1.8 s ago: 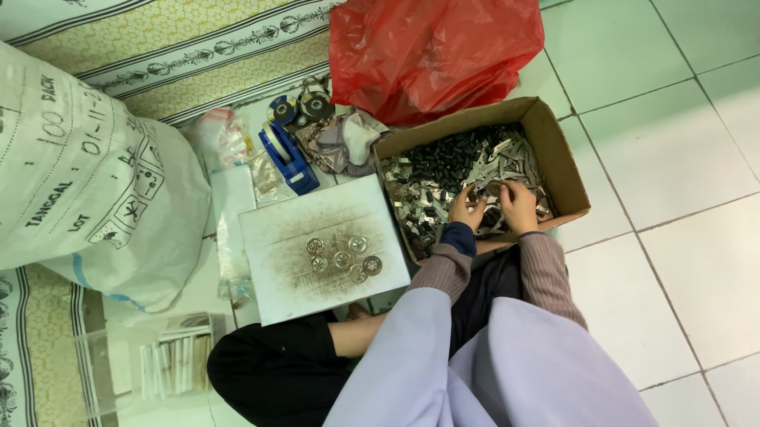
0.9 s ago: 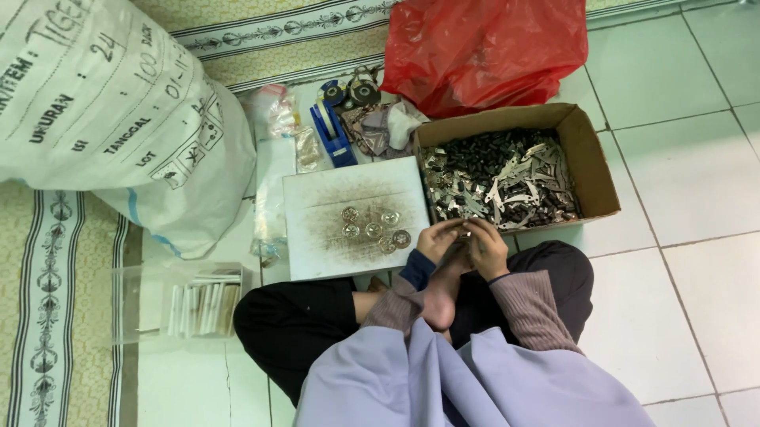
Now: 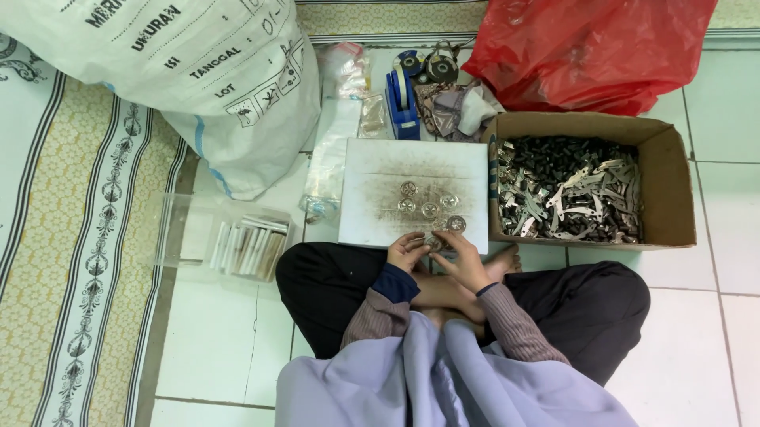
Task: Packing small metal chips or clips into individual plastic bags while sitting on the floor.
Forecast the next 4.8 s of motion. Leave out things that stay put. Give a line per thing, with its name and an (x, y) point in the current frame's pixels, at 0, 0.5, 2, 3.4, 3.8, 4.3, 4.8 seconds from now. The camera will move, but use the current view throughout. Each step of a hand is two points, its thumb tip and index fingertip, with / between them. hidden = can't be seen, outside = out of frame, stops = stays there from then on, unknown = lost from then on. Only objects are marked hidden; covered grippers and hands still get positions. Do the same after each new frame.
round perforated metal disc: (431, 241) (432, 239) (415, 232) (418, 220) (423, 234) (440, 231) (458, 179)
round perforated metal disc: (429, 241) (429, 239) (413, 232) (416, 220) (419, 236) (414, 235) (391, 222)
round coppery metal disc: (433, 242) (435, 240) (429, 187) stops
left hand: (428, 247)/(421, 233) (431, 245)/(422, 230) (413, 231)/(406, 223) (414, 228)/(407, 214) (415, 239)/(418, 215) (405, 239)/(410, 220) (377, 223)/(385, 218)
right hand: (432, 254)/(433, 230) (430, 248)/(434, 231) (423, 238)/(421, 233) (415, 233)/(419, 206) (418, 248)/(420, 219) (436, 244)/(439, 216) (452, 186)/(458, 172)

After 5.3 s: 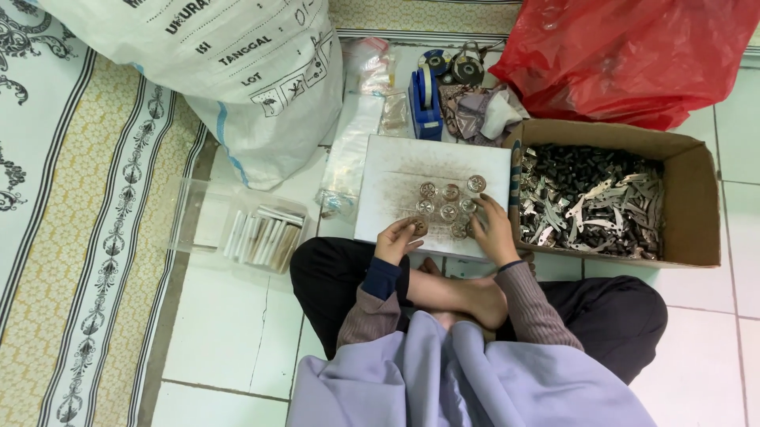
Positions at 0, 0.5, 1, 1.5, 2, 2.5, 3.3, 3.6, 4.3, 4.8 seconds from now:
round perforated metal disc: (419, 228) (404, 196) (404, 198) (402, 198) (412, 197) stops
left hand: (412, 226)/(412, 219) (405, 198)/(399, 182) (439, 215)/(432, 190) (440, 213)/(430, 187) (489, 218)/(488, 191) (562, 229)/(567, 215) (548, 238)/(546, 209) (534, 218)/(534, 204) (521, 240)/(517, 223) (526, 238)/(524, 222)
right hand: (472, 213)/(475, 197) (463, 226)/(471, 207) (450, 230)/(459, 204) (453, 219)/(462, 197) (538, 217)/(548, 201) (607, 235)/(625, 228) (591, 255)/(609, 226) (597, 256)/(613, 230) (562, 247)/(561, 242) (537, 259)/(536, 251)

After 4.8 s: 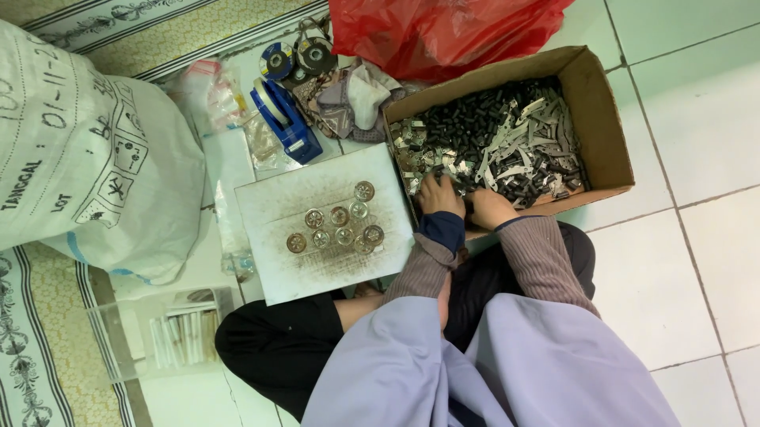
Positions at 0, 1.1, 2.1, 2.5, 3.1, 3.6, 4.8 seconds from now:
round silver metal disc: hidden (475, 182) (420, 170) (413, 167) (408, 170) (413, 169) (446, 197)
left hand: (456, 196)/(447, 181) (466, 231)/(462, 239) (431, 173)/(428, 161) (424, 172)/(419, 160) (418, 174)/(417, 172) (422, 177)/(416, 162) (453, 194)/(458, 186)
right hand: (473, 215)/(471, 205) (481, 186)/(479, 185) (450, 225)/(453, 220) (466, 169)/(471, 165) (452, 181)/(449, 181) (448, 206)/(450, 202) (459, 199)/(464, 205)

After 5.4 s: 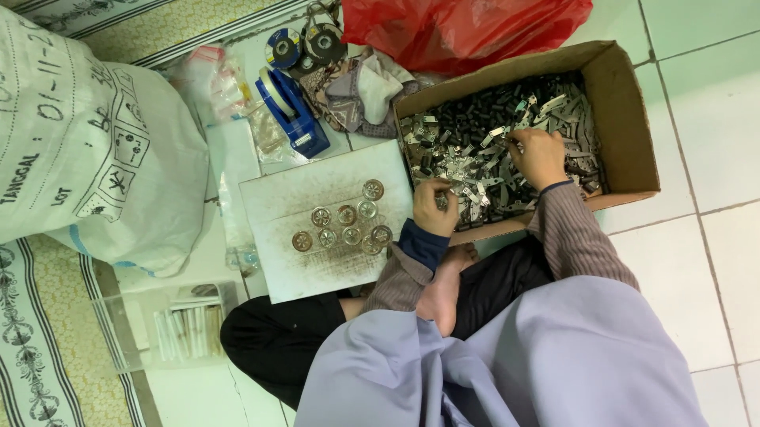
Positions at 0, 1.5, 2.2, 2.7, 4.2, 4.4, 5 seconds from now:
left hand: (445, 188)/(448, 187) (476, 224)/(479, 212) (481, 217)/(477, 207) (482, 214)/(477, 203) (460, 185)/(457, 187) stops
right hand: (511, 142)/(509, 137) (466, 181)/(462, 185) (509, 133)/(506, 134) (496, 153)/(495, 153) (604, 119)/(607, 115) (589, 127)/(590, 123) (567, 120)/(568, 115)

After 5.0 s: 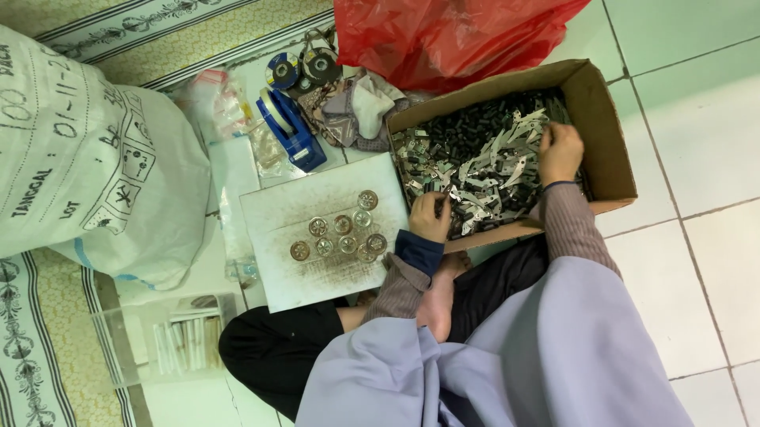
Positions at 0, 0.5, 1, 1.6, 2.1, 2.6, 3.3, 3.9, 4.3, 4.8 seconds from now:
right hand: (550, 131)/(550, 126) (554, 135)/(551, 129) (518, 141)/(516, 135) (524, 151)/(522, 148) (518, 150)/(517, 151) (573, 140)/(576, 138) (512, 160)/(507, 163) (586, 148)/(585, 154) (571, 195)/(568, 192) (636, 148)/(642, 139)

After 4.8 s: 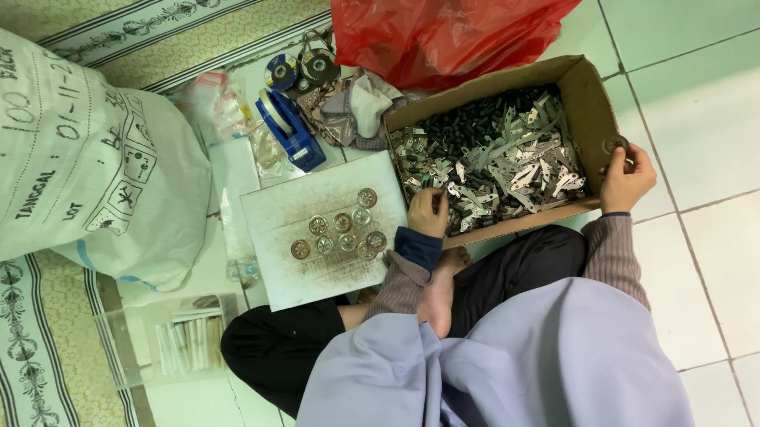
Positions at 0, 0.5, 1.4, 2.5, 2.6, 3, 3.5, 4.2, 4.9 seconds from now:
round silver metal disc: (436, 202) (448, 205) (471, 210) (349, 267) (350, 269) (350, 269) (355, 264) (358, 261) hidden
round silver metal disc: (615, 147) (611, 159) (478, 215) hidden hidden hidden hidden (376, 247) (371, 260)
left hand: (442, 197)/(439, 191) (449, 198)/(452, 185) (469, 217)/(466, 194) (336, 259)/(320, 244) (335, 259)/(321, 244) (338, 260)/(332, 240) (349, 269)/(348, 248) (353, 266)/(348, 242) (350, 269)/(341, 242)
right hand: (617, 149)/(622, 140) (610, 157)/(612, 149) (481, 214)/(481, 207) (361, 277)/(345, 274) (376, 266)/(358, 256) (349, 277)/(347, 242) (358, 276)/(352, 248) (380, 251)/(376, 240) (367, 263)/(370, 249)

